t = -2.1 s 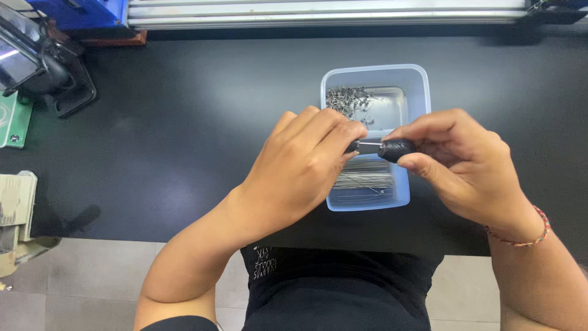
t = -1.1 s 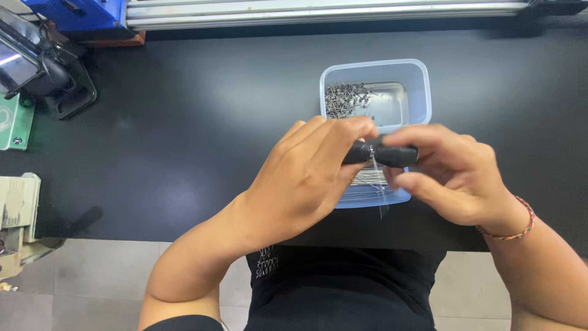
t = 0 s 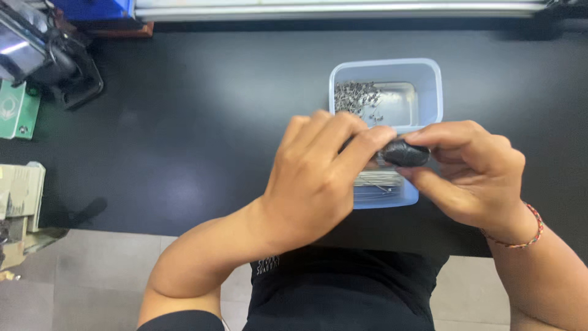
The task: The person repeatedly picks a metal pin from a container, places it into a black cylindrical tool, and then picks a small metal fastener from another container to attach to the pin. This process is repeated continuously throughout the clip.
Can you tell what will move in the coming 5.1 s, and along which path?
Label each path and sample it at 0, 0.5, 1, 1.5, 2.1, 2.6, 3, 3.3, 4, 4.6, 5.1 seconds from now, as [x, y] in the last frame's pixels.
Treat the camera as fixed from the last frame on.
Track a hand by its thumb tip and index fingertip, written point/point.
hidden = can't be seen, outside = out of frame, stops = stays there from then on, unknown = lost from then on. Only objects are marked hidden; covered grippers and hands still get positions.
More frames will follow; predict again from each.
black-handled tool with thin metal rod: [353, 144] [355, 146] [354, 147] [347, 129] [340, 124] [362, 183] [365, 180] [360, 149] [372, 162] [369, 153] [372, 156]
black oval winding knob: [406, 154] [409, 155] [406, 156] [432, 147] [444, 166] [455, 185] [438, 173] [428, 165] [401, 164] [410, 152] [407, 154]
thin metal pin: hidden hidden hidden hidden hidden hidden hidden hidden hidden [385, 151] [389, 169]
left hand: [360, 142]/[390, 133] [359, 143]/[388, 139] [358, 142]/[386, 140] [353, 149]/[375, 93] [343, 135]/[358, 100] [378, 213]/[384, 180] [378, 198]/[396, 178] [360, 151]/[367, 139] [363, 153]/[381, 150] [372, 156]/[373, 138] [372, 145]/[389, 133]
right hand: [401, 169]/[415, 138] [401, 176]/[416, 140] [403, 177]/[409, 137] [413, 152]/[432, 145] [380, 174]/[401, 182] [409, 172]/[401, 179] [399, 169]/[397, 167] [426, 177]/[420, 172] [431, 155]/[415, 152] [410, 167]/[403, 138] [401, 168]/[419, 140]

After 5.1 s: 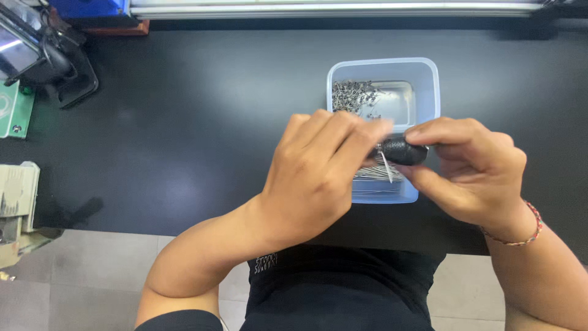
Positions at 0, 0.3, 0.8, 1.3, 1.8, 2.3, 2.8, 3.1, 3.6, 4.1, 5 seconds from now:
black-handled tool with thin metal rod: [369, 152] [355, 147] [352, 147] [353, 146] [368, 148] [330, 111] [345, 124] [343, 159] [368, 175] [361, 144] [365, 150]
black oval winding knob: [404, 150] [406, 153] [407, 155] [410, 154] [407, 149] [425, 156] [445, 164] [458, 170] [441, 167] [425, 164] [399, 148]
thin metal pin: [386, 165] [382, 178] [383, 170] [382, 159] [381, 147] hidden hidden hidden hidden hidden hidden
thin metal pin: hidden hidden hidden hidden hidden hidden hidden hidden [410, 139] [398, 142] [377, 148]
left hand: [369, 141]/[386, 128] [344, 143]/[394, 138] [354, 149]/[394, 139] [358, 141]/[398, 136] [376, 149]/[398, 103] [329, 117]/[345, 97] [346, 137]/[367, 106] [355, 173]/[367, 156] [381, 195]/[395, 176] [358, 144]/[369, 134] [374, 151]/[379, 134]
right hand: [398, 164]/[416, 135] [423, 121]/[408, 191] [426, 123]/[416, 195] [430, 123]/[423, 192] [393, 166]/[409, 132] [386, 173]/[392, 186] [384, 172]/[393, 181] [419, 158]/[422, 161] [400, 166]/[402, 166] [419, 172]/[418, 169] [424, 164]/[398, 156]

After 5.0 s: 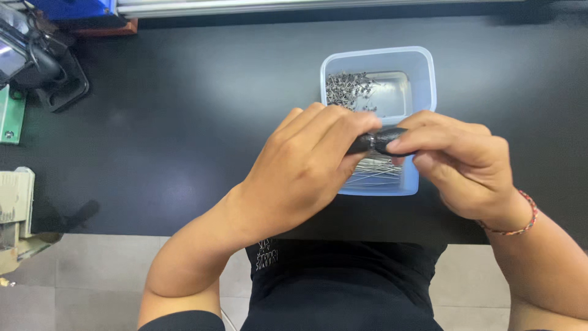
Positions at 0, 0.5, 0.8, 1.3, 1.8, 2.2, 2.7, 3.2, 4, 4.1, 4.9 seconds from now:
black-handled tool with thin metal rod: [359, 144] [345, 138] [351, 142] [360, 147] [368, 153] [369, 150] [314, 99] [338, 118] [358, 177] [361, 171] [353, 137]
black oval winding knob: [394, 142] [396, 142] [407, 149] [404, 151] [406, 154] [405, 150] hidden hidden [453, 172] [452, 166] [406, 135]
thin metal pin: [372, 142] [382, 154] [379, 171] [378, 163] [380, 154] [380, 148] hidden hidden hidden hidden hidden
thin metal pin: hidden hidden hidden hidden hidden hidden hidden hidden hidden [419, 134] [360, 133]
left hand: [368, 145]/[373, 127] [341, 129]/[376, 123] [358, 132]/[402, 117] [348, 136]/[398, 113] [366, 141]/[397, 107] [368, 140]/[392, 103] [312, 109]/[331, 53] [344, 131]/[363, 79] [371, 210]/[381, 175] [374, 192]/[384, 169] [345, 133]/[359, 126]
right hand: [420, 157]/[394, 150] [415, 141]/[398, 112] [431, 117]/[420, 191] [424, 121]/[422, 195] [427, 129]/[406, 189] [388, 163]/[403, 134] [374, 160]/[378, 159] [398, 166]/[394, 182] [402, 147]/[401, 165] [407, 142]/[401, 162] [411, 144]/[417, 129]

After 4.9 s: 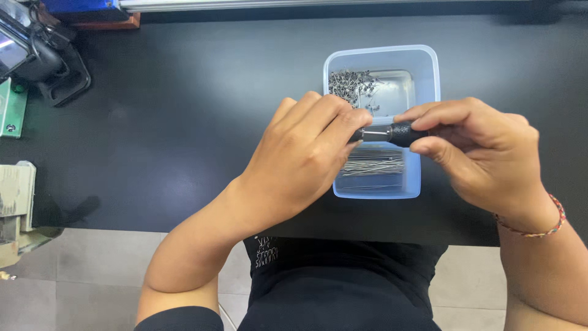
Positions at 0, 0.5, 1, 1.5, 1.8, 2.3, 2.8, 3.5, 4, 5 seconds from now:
black-handled tool with thin metal rod: [355, 135] [360, 141] [353, 143] [352, 141] [344, 136] [347, 136] [349, 137] [316, 90] [338, 143] [364, 166]
black oval winding knob: [408, 134] [394, 139] [410, 147] [407, 149] [404, 142] [406, 145] [403, 145] [432, 154] [453, 160] hidden
thin metal pin: [362, 131] [370, 137] [381, 176] [379, 171] [384, 148] hidden hidden hidden hidden hidden
left hand: [347, 131]/[361, 124] [358, 141]/[372, 126] [358, 134]/[399, 125] [356, 135]/[403, 119] [352, 131]/[380, 124] [349, 130]/[383, 127] [347, 135]/[383, 127] [308, 89]/[325, 59] [345, 159]/[356, 135] [377, 183]/[396, 162]
right hand: [413, 144]/[419, 128] [405, 148]/[408, 130] [427, 113]/[413, 186] [426, 116]/[419, 191] [400, 162]/[417, 128] [401, 166]/[417, 131] [402, 163]/[411, 127] [367, 166]/[378, 164] [409, 152]/[416, 156] [404, 153]/[396, 160]

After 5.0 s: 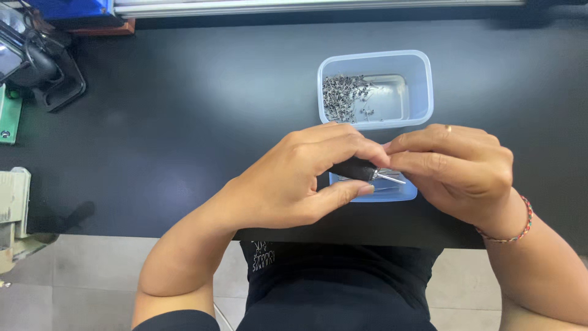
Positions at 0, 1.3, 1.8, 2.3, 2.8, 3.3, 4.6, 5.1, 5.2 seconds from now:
black-handled tool with thin metal rod: [355, 169] [354, 151] [336, 141] [341, 143] [342, 144] [342, 145] [319, 135] [351, 175] [350, 173]
black oval winding knob: hidden [387, 150] [391, 146] [394, 147] [398, 151] [402, 152] hidden [445, 174] [441, 167]
thin metal pin: hidden [365, 150] [365, 173] [368, 172] [373, 168] hidden hidden hidden hidden
left hand: [367, 187]/[386, 165] [351, 153]/[361, 139] [336, 135]/[372, 128] [332, 139]/[379, 133] [333, 139]/[382, 135] [336, 137]/[385, 136] [328, 151]/[348, 95] [366, 201]/[373, 174] [364, 193]/[372, 173]
right hand: [395, 156]/[387, 163] [416, 161]/[386, 151] [416, 120]/[391, 181] [410, 115]/[389, 183] [416, 115]/[398, 189] [420, 117]/[407, 191] [381, 171]/[395, 175] [400, 158]/[392, 167] [404, 156]/[388, 166]

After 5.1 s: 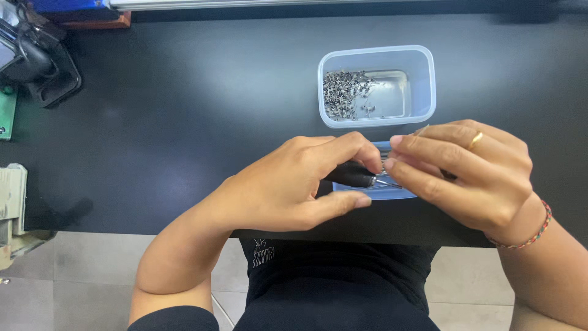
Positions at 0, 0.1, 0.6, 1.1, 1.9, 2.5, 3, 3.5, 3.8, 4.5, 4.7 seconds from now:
black-handled tool with thin metal rod: [351, 175] [350, 173] [350, 144] [355, 146] [341, 145] [340, 142] [342, 143] [343, 144] [336, 135] [325, 118] [335, 165]
black oval winding knob: [448, 174] [444, 167] [417, 158] [390, 142] [398, 147] [393, 148] [393, 151] [396, 153] [404, 154] hidden hidden
thin metal pin: [416, 135] [410, 133] [386, 127] [365, 122] [372, 140] [378, 154] hidden hidden hidden hidden hidden
left hand: [366, 202]/[374, 174] [364, 193]/[373, 173] [346, 141]/[358, 132] [346, 143]/[363, 130] [340, 135]/[378, 129] [333, 138]/[372, 130] [336, 140]/[372, 135] [338, 138]/[378, 134] [355, 141]/[390, 104] [326, 125]/[341, 90] [334, 172]/[359, 141]
right hand: [401, 157]/[394, 167] [406, 156]/[389, 166] [419, 170]/[408, 164] [394, 156]/[396, 135] [415, 111]/[410, 189] [414, 133]/[401, 113] [415, 132]/[399, 128] [424, 132]/[390, 138] [386, 171]/[402, 135] [398, 172]/[394, 186] [394, 166]/[402, 181]

